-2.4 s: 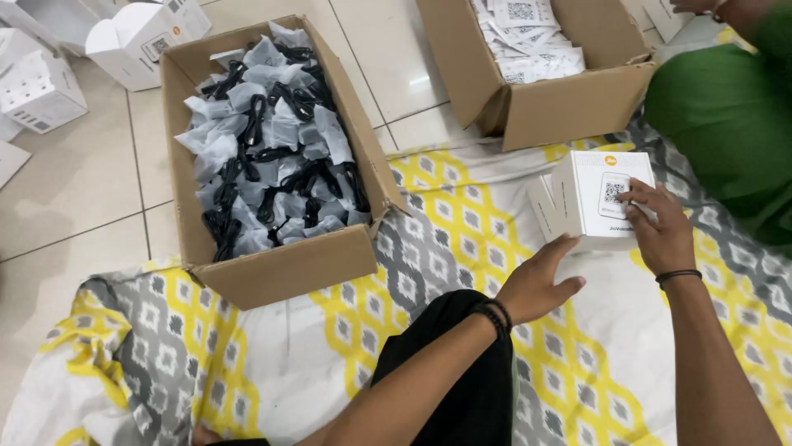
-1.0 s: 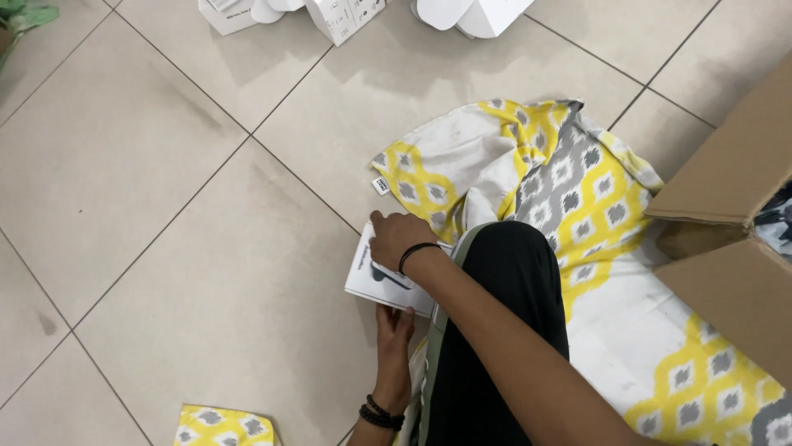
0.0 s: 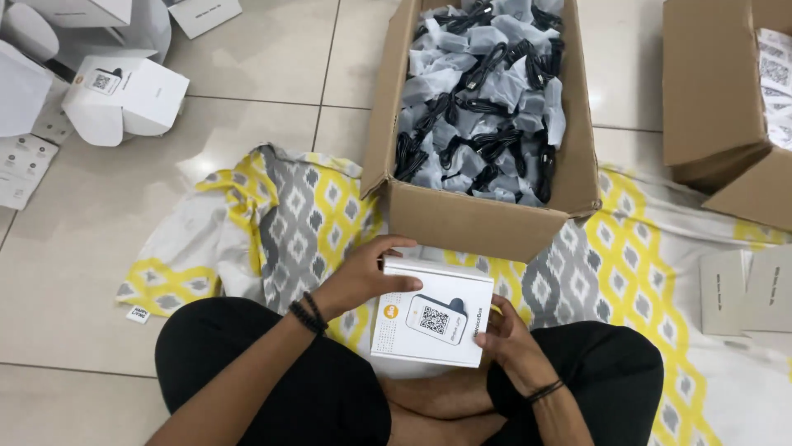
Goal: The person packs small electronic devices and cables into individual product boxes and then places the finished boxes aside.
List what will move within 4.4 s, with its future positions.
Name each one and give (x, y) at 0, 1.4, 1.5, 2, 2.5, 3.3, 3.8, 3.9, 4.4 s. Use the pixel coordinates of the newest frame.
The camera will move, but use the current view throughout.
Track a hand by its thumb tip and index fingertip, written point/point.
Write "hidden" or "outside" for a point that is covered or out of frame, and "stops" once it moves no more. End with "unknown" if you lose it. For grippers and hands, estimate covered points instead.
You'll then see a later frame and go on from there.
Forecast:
white product box: (432, 315) (434, 327) (433, 325) (416, 295) (409, 298) (417, 295) (413, 287) (419, 284) (412, 282)
white cardboard insert: hidden hidden hidden (414, 306) (410, 316) (531, 285) (522, 288) stops
left hand: (418, 287)/(412, 240) (468, 423)/(497, 392) (455, 407)/(470, 376) (381, 195)/(382, 178) (391, 246)/(402, 223) (416, 311)/(415, 303) (444, 325)/(435, 314) (460, 321)/(448, 312) (505, 160)/(502, 159)
right hand: (470, 340)/(473, 300) outside/(427, 413) (426, 423)/(427, 391) (417, 366)/(420, 338) (418, 300)/(404, 280) (535, 312)/(559, 282) (516, 216)/(516, 203) (514, 180)/(510, 169) (539, 167)/(543, 155)

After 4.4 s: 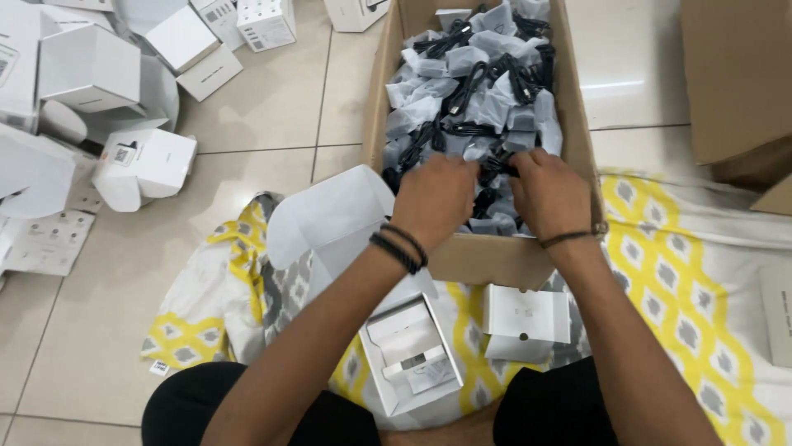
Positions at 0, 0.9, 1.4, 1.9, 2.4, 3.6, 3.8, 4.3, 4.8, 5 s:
white cardboard insert: (526, 322) (526, 322) (526, 322) (526, 322) (526, 322) (526, 322) (526, 322) (526, 322) (510, 314) (499, 335)
coiled black cable: (497, 164) (485, 291) (366, 348) (361, 344) (357, 339) stops
adapter in translucent bag: hidden (491, 110) (333, 323) (385, 346) (392, 354) (389, 321) (394, 319) (394, 326) (388, 331) (388, 331)
left hand: (469, 182)/(468, 181) (480, 145)/(459, 123) (342, 342)/(335, 319) (368, 336)/(366, 335) (384, 354)/(385, 332) (384, 368)/(380, 348) (387, 368)/(381, 347) (382, 369)/(378, 342) (498, 342)/(480, 303) (474, 376)/(460, 331)
right hand: (514, 181)/(516, 168) (479, 301)/(484, 285) (405, 347)/(394, 326) (395, 380)/(396, 363) (400, 376)/(405, 334) (399, 311)/(407, 330) (400, 312)/(409, 329) (401, 331)/(412, 307) (544, 311)/(561, 297) (531, 352)/(546, 326)

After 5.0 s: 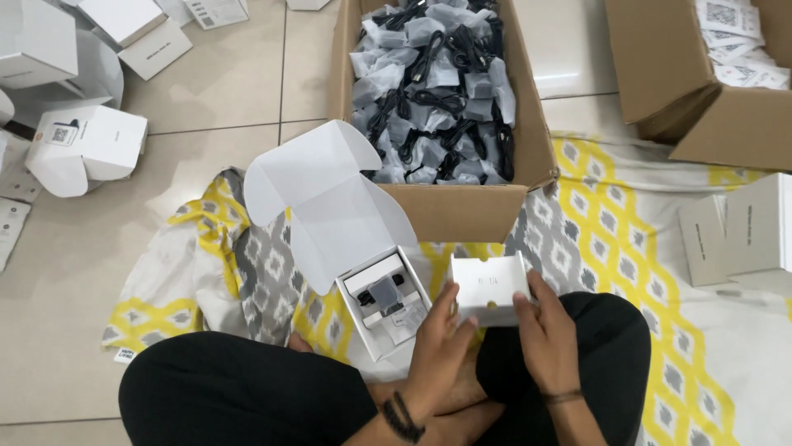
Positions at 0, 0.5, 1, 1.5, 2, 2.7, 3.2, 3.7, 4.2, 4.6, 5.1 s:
white product box: (381, 292) (381, 292) (375, 273) (377, 281) (374, 281) (376, 271) (381, 270) (391, 306) (388, 307) (396, 273) (396, 283)
white cardboard insert: (490, 287) (392, 298) (389, 297) (393, 290) (383, 290) (377, 275) (380, 278) hidden hidden hidden hidden
left hand: (472, 322)/(455, 287) (376, 364)/(362, 328) (375, 346)/(363, 319) (394, 320)/(386, 282) (415, 299)/(408, 262) (385, 297)/(381, 277) (287, 265)/(326, 253) (341, 289)/(349, 285) (360, 296)/(352, 285) (331, 307)/(359, 288) (348, 274)/(353, 286)
right hand: (520, 298)/(531, 277) (424, 301)/(426, 270) (421, 303)/(420, 275) (417, 312)/(418, 277) (419, 317)/(423, 277) (421, 301)/(432, 270) (452, 212)/(415, 222) (428, 259)/(413, 262) (425, 284)/(422, 271) (466, 285)/(449, 271) (458, 253)/(438, 251)

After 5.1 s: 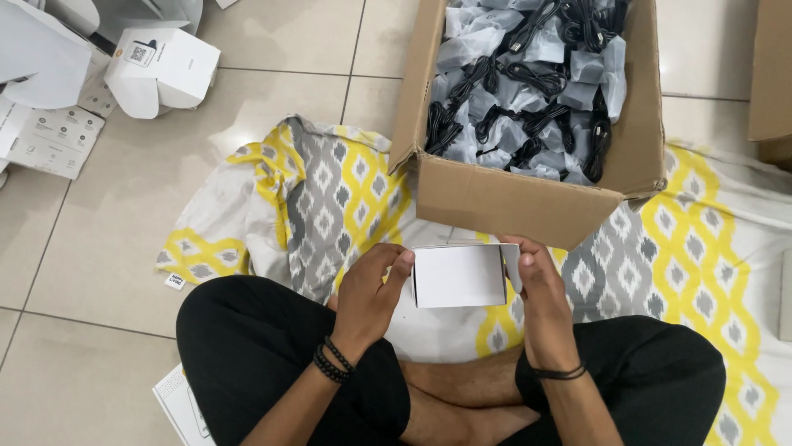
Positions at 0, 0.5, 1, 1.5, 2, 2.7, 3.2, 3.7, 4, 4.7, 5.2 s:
white product box: (460, 275) (463, 267) (624, 295) outside outside hidden hidden hidden hidden hidden hidden
white product box: (181, 406) (181, 406) (181, 406) (181, 406) (181, 406) (181, 406) (142, 393) (183, 369) (154, 340) (371, 203) (441, 232)
left hand: (408, 253)/(407, 265) (411, 277)/(414, 256) (559, 334)/(543, 274) outside (582, 359)/(600, 310) (184, 388)/(157, 352) (183, 403)/(115, 387) (207, 430)/(191, 346) (192, 364)/(143, 283) (307, 194)/(372, 181) (392, 239)/(387, 232)
right hand: (530, 253)/(503, 244) (500, 279)/(508, 257) (637, 337)/(662, 286) outside (790, 339)/outside outside/(140, 428) outside/(145, 411) outside/(128, 443) outside (411, 308)/(454, 252) (451, 299)/(500, 242)

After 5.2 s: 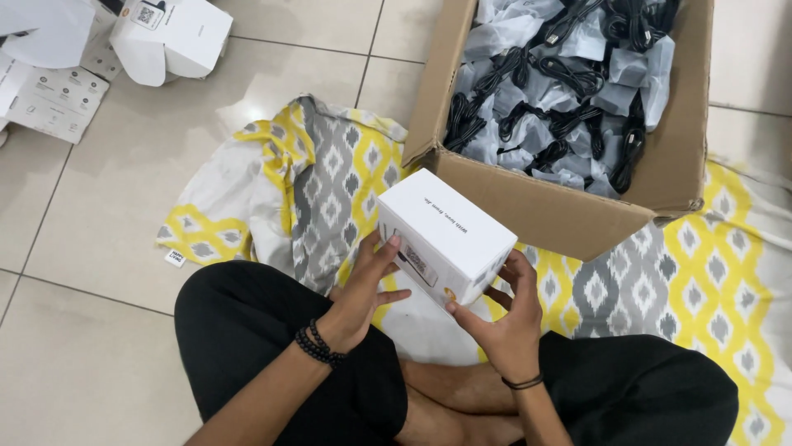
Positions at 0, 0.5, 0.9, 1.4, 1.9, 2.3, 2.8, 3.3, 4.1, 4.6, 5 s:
white product box: (445, 238) (485, 276) (453, 304) (478, 261) (471, 255) (469, 256) (464, 255) (456, 283) (449, 288) (454, 295) (447, 297)
white cardboard insert: hidden hidden hidden (469, 298) (469, 298) (443, 278) (436, 282) (438, 310) (664, 278) (561, 286) (561, 286)
coiled black cable: hidden hidden hidden hidden hidden hidden hidden hidden (633, 151) (633, 151) (635, 109)
left hand: (393, 242)/(390, 231) (434, 288)/(421, 260) (407, 314)/(413, 299) (463, 230)/(491, 214) (483, 207)/(486, 176) (451, 191)/(467, 163) (439, 178)/(427, 136) (416, 202)/(402, 155) (456, 331)/(455, 318) (473, 332)/(475, 320) (560, 305)/(552, 292)
right hand: (452, 305)/(507, 249) (539, 278)/(525, 251) (518, 262)/(509, 250) (521, 275)/(511, 251) (510, 285)/(522, 255) (462, 287)/(463, 255) (453, 290)/(457, 244) (454, 319)/(440, 267) (651, 325)/(704, 291) (577, 281)/(593, 254) (604, 139)/(595, 131)

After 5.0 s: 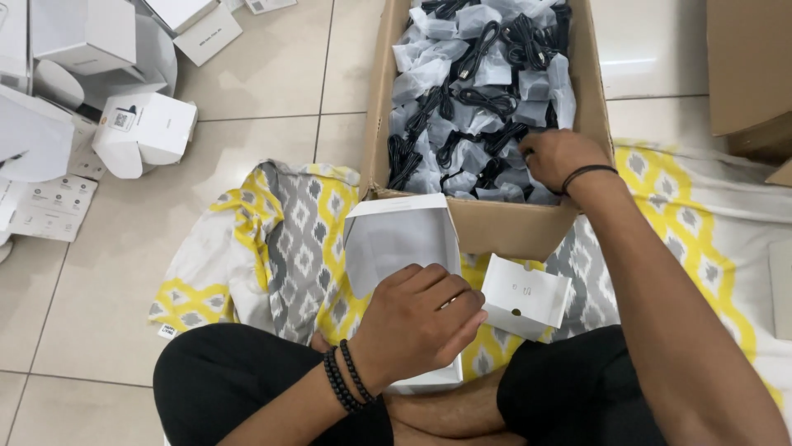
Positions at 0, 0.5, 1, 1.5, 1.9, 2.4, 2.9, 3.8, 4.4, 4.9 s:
coiled black cable: (552, 124) (553, 142) (543, 130) (530, 202) (459, 292) (415, 318) hidden hidden hidden hidden
adapter in translucent bag: hidden hidden hidden (531, 110) (510, 110) (399, 289) (418, 294) (413, 301) (407, 318) (419, 320)
left hand: (481, 315)/(474, 304) (515, 119)/(511, 114) (522, 118)/(538, 92) (517, 117)/(531, 85) (496, 129)/(496, 96) (381, 303)/(387, 283) (407, 329)/(406, 301) (410, 343)/(404, 296) (404, 330)/(402, 291) (394, 337)/(390, 321)
right hand: (532, 154)/(524, 148) (519, 175)/(518, 162) (525, 161)/(529, 158) (542, 230)/(549, 230) (495, 308)/(501, 304) (431, 332)/(433, 319) (421, 336)/(420, 318) (425, 335)/(425, 313) (417, 340)/(419, 299) (417, 324)/(424, 330)

